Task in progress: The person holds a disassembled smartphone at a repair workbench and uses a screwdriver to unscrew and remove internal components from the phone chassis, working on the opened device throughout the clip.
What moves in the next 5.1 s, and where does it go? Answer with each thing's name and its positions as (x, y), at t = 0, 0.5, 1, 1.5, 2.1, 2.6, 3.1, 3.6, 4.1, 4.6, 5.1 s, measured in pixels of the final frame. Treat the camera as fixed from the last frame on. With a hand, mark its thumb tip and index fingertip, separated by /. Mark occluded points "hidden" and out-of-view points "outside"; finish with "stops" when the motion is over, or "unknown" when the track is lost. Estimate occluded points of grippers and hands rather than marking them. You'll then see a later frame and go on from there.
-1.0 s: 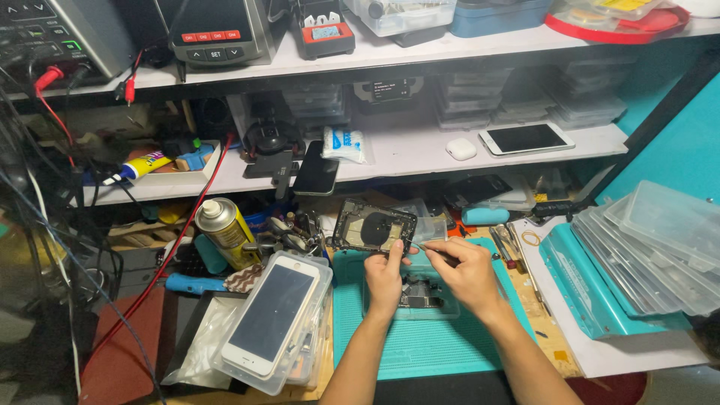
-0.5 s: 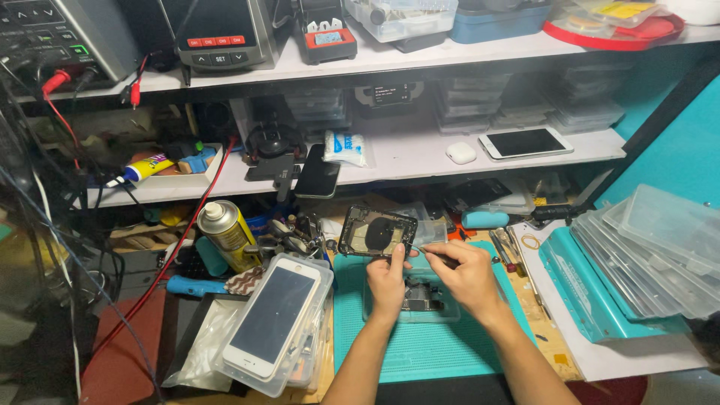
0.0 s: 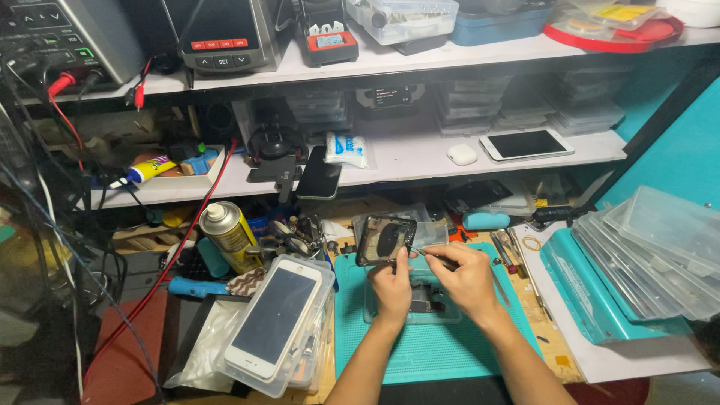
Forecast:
right hand: (429, 258)/(428, 247) (431, 256)/(428, 262) (432, 253)/(428, 255) (429, 260)/(430, 250) (428, 257)/(427, 252) (425, 258)/(426, 246) stops

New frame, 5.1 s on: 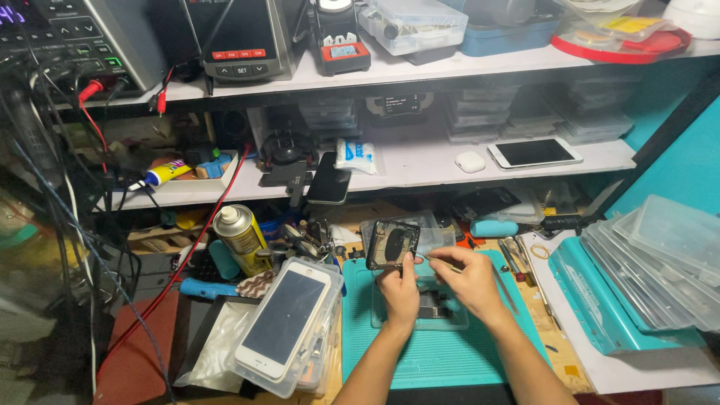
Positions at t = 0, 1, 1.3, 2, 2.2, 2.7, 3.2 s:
opened black phone chassis: (393, 244) (394, 243) (394, 244) (390, 241) (381, 239) stops
small precision screwdriver: (446, 263) (447, 263) (448, 262) (450, 264) (451, 264) (481, 265) (450, 266)
left hand: (408, 256)/(419, 260) (409, 254)/(419, 259) (409, 254)/(418, 258) (409, 252)/(422, 258) (405, 249)/(421, 257) (403, 250)/(419, 245) (404, 251)/(418, 247)
right hand: (432, 264)/(431, 255) (435, 258)/(431, 259) (436, 258)/(431, 260) (435, 263)/(432, 257) (440, 266)/(438, 260) (472, 279)/(467, 252) (444, 277)/(442, 283)

